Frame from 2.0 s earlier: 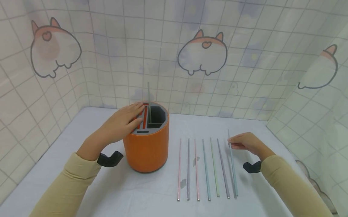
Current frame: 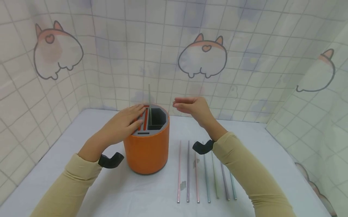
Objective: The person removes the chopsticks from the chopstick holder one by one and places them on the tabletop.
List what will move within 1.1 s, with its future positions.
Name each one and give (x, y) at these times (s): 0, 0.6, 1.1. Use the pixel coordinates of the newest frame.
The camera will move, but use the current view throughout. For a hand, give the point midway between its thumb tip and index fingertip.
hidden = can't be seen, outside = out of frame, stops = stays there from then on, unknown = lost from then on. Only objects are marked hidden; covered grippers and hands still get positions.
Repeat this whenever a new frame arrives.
right hand: (174, 104) (154, 96) (150, 94)

